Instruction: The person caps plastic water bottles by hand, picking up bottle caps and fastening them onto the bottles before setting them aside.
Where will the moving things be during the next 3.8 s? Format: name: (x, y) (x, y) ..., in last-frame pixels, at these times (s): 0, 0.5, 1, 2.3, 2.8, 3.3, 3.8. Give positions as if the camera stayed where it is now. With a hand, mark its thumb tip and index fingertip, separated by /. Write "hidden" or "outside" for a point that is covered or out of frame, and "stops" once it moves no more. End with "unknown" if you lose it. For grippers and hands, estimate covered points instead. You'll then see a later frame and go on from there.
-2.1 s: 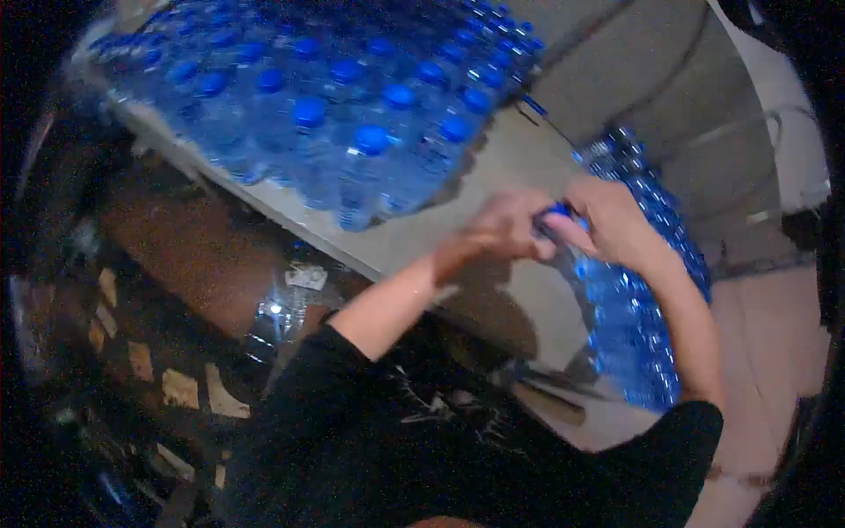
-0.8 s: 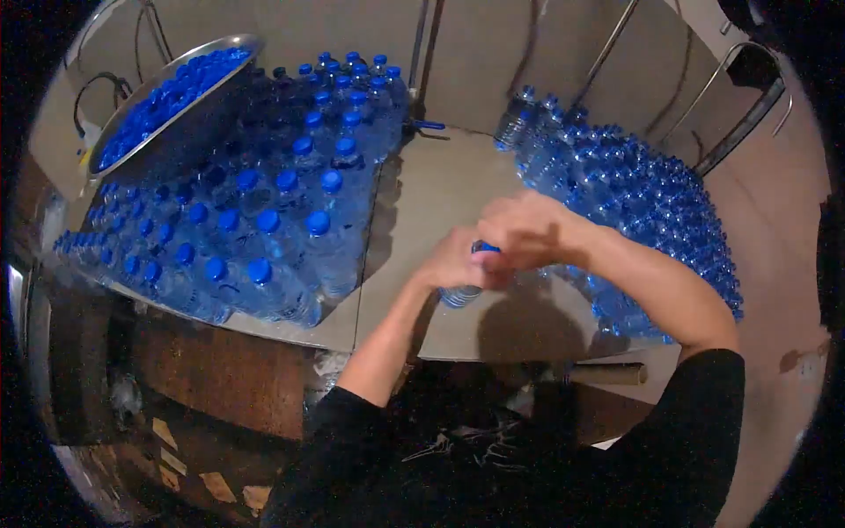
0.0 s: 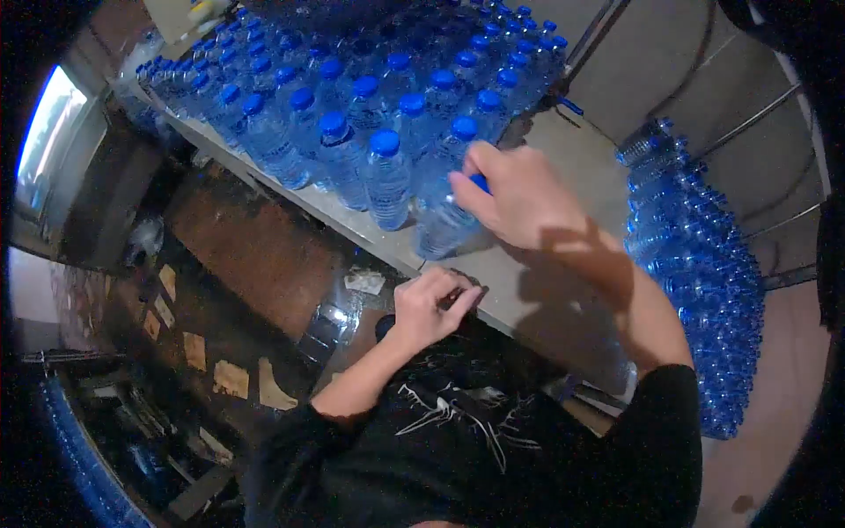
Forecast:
clear plastic water bottle: (449, 222) (434, 214) stops
blue bottle cap: (478, 183) (444, 179) stops
clear plastic water bottle: (640, 143) (640, 143) (648, 144) (579, 240) (580, 240) (565, 264) (568, 276)
blue bottle cap: hidden hidden (618, 289) (607, 224) (616, 214) hidden hidden
left hand: (470, 298)/(465, 278) (495, 292)/(485, 291) (665, 148)/(656, 114) (606, 255)/(608, 234) (617, 252)/(610, 201) (600, 277)/(617, 249) (608, 285)/(611, 253)
right hand: (452, 183)/(478, 177) (564, 252)/(573, 236) (617, 292)/(626, 283) (618, 236)/(609, 209) (592, 209)/(612, 214) (603, 241)/(608, 236) (605, 253)/(618, 251)

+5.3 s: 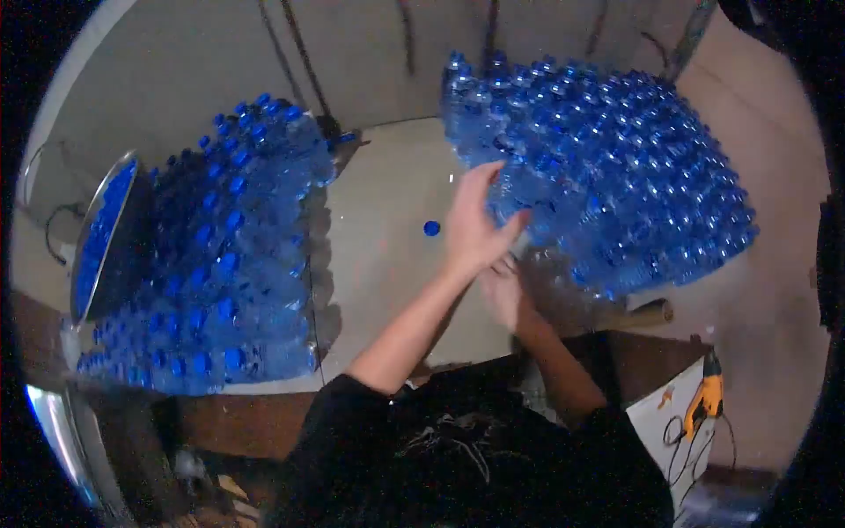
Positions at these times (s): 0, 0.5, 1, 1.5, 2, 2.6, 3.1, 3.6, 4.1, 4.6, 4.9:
clear plastic water bottle: (508, 201) (498, 200) (399, 266) (395, 262) (403, 268) (415, 243) (413, 258) (398, 161) (331, 109) stops
blue bottle cap: hidden (509, 284) (464, 252) (353, 265) (371, 239) (387, 235) (384, 154) (384, 99) (313, 77) stops
blue bottle cap: (432, 227) (432, 227) (432, 227) (432, 227) (432, 227) (432, 227) (432, 227) (432, 227) (432, 227) (480, 249) (508, 263)
left hand: (520, 209)/(499, 167) (517, 211)/(482, 176) (411, 291)/(380, 241) (407, 276)/(406, 250) (424, 259)/(376, 225) (444, 257)/(426, 220) (446, 239)/(407, 213) (367, 293)/(347, 279) (365, 284)/(349, 274) (400, 252)/(381, 235) (524, 182)/(482, 144)
right hand: (476, 283)/(477, 264) (511, 290)/(511, 278) (476, 262)/(465, 240) (374, 262)/(355, 247) (354, 250)/(388, 229) (388, 243)/(406, 229) (406, 241)/(425, 228) (382, 111)/(403, 100) (307, 91)/(318, 75) (450, 252)/(442, 241) (506, 267)/(511, 255)

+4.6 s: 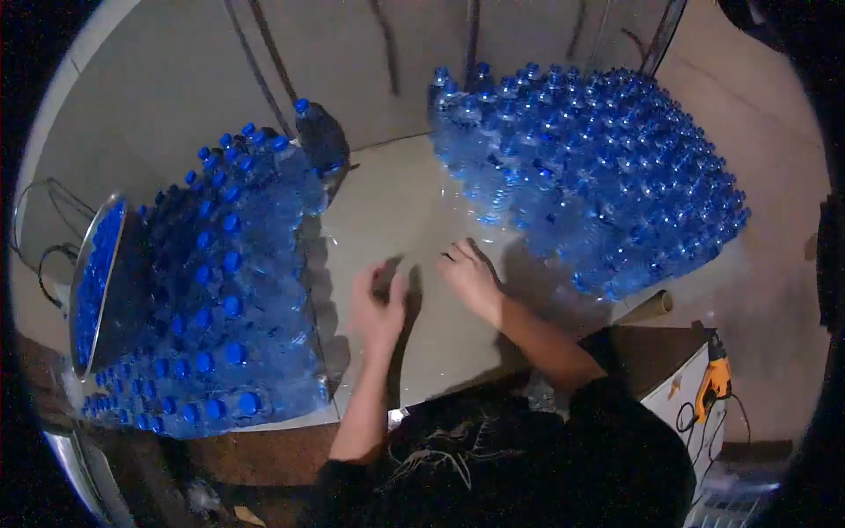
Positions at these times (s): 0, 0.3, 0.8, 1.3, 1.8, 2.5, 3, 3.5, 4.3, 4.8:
clear plastic water bottle: hidden (499, 186) (433, 258) (415, 266) (431, 262) (425, 287) (444, 289) (415, 264) hidden hidden
blue bottle cap: (476, 269) (510, 278) (532, 286) (450, 269) (361, 292) (412, 278) (418, 283) (368, 259) hidden hidden
metal bowl of blue caps: (106, 284) (106, 284) (106, 284) (106, 284) (106, 284) (106, 284) (106, 284) (106, 284) (106, 284) (116, 251)
left hand: (402, 278)/(382, 263) (520, 198)/(475, 163) (436, 306)/(399, 261) (418, 306)/(372, 234) (429, 284)/(421, 262) (456, 307)/(440, 259) (469, 295)/(455, 265) (422, 247)/(390, 228) (341, 462)/(329, 446) (172, 478)/(145, 468)
right hand: (451, 272)/(441, 262) (508, 282)/(511, 270) (535, 288)/(537, 272) (474, 265)/(462, 246) (395, 285)/(374, 271) (404, 283)/(429, 263) (422, 291)/(445, 260) (379, 258)/(392, 236) (83, 282)/(67, 231) (120, 271)/(106, 243)

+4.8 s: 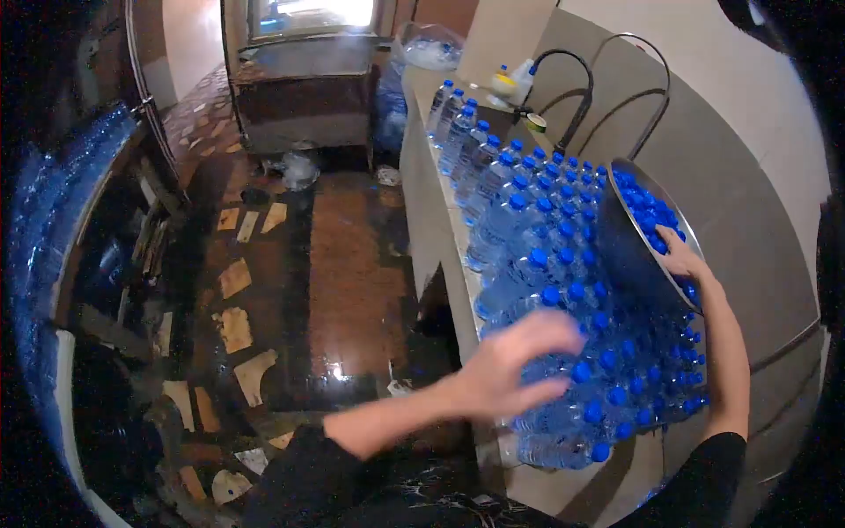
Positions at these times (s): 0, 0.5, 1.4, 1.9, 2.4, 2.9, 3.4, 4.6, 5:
metal bowl of blue caps: (647, 235) (663, 265) (667, 279) (675, 279) (642, 250) stops
handful of blue bottle caps: hidden hidden (686, 278) (732, 270) (648, 496) outside outside stops
clear plastic water bottle: hidden hidden hidden hidden hidden outside outside (630, 511) (616, 509)
blue bottle cap: hidden hidden hidden hidden hidden hidden hidden outside (641, 513)
left hand: (562, 387)/(580, 346) (663, 309)/(680, 300) (665, 327)/(673, 312) (673, 334)/(686, 309) (650, 402)/(650, 402) outside outside/(676, 509) (615, 527)/(651, 498) outside/(624, 522)
right hand: (646, 256)/(656, 225) (656, 293)/(662, 257) (681, 290)/(688, 267) (725, 277)/(732, 266) (643, 494)/(656, 487) outside outside outside (639, 523)/(649, 507)

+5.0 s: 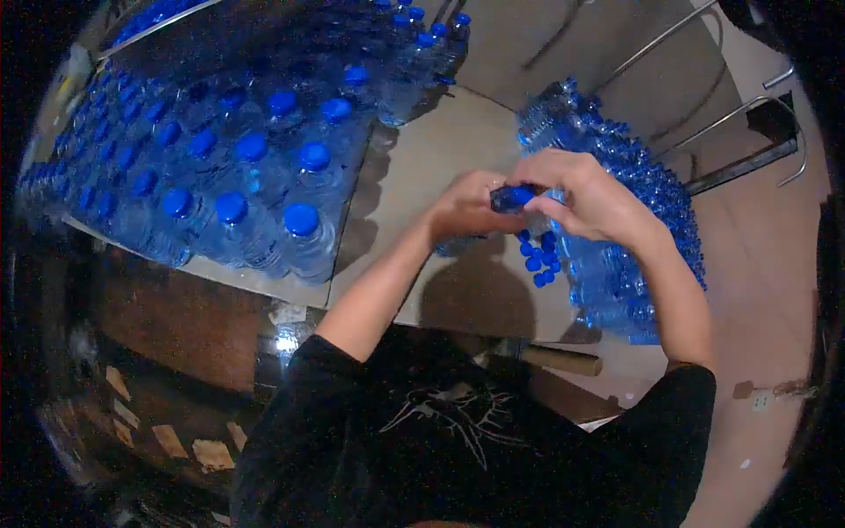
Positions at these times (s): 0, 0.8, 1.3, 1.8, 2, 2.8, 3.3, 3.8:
clear plastic water bottle: (486, 215) (504, 216) (504, 214) (493, 243) (505, 234) (395, 104) stops
blue bottle cap: (522, 195) (521, 177) (520, 188) (484, 138) (469, 119) (410, 56) stops
clear plastic water bottle: hidden hidden hidden hidden hidden hidden (556, 140) (488, 206)
blue bottle cap: hidden hidden hidden hidden hidden hidden (551, 283) (544, 202)
left hand: (523, 229)/(521, 212) (513, 225)/(517, 186) (536, 223)/(510, 184) (528, 252)/(533, 216) (544, 225)/(526, 191) (532, 174)/(514, 131) (562, 148)/(554, 112) (494, 237)/(488, 175)
right hand: (534, 208)/(520, 181) (520, 190)/(519, 186) (513, 185)/(534, 201) (521, 220)/(538, 209) (522, 206)/(547, 215) (541, 267)/(548, 266) (545, 282)/(550, 278) (546, 210)/(546, 193)

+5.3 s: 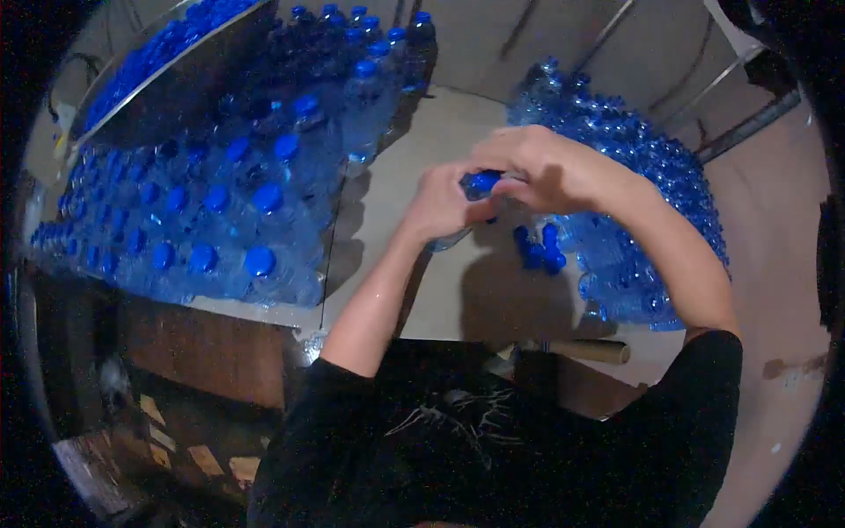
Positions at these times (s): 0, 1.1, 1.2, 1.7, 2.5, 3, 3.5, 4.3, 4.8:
clear plastic water bottle: (462, 211) (471, 215) (479, 217) (486, 219) (492, 220) (490, 223) (353, 141) (359, 147) (359, 147)
blue bottle cap: (486, 180) (492, 190) (502, 192) (509, 196) hidden hidden (361, 93) (356, 99) (356, 99)
clear plastic water bottle: hidden hidden hidden (570, 111) hidden hidden hidden (539, 115) (474, 228)
blue bottle cap: hidden hidden hidden hidden hidden hidden hidden (559, 272) (525, 201)
left hand: (499, 207)/(491, 173) (517, 221)/(483, 179) (519, 238)/(503, 187) (535, 234)/(523, 200) (531, 218)/(507, 197) (508, 228)/(487, 192) (407, 195)/(373, 165) (547, 117)/(529, 81) (484, 250)/(465, 187)
right hand: (498, 191)/(476, 171) (490, 195)/(504, 190) (497, 197)/(513, 190) (504, 200)/(524, 192) (505, 184)/(518, 195) (484, 191)/(506, 189) (362, 105)/(391, 92) (553, 273)/(559, 262) (528, 214)/(528, 189)

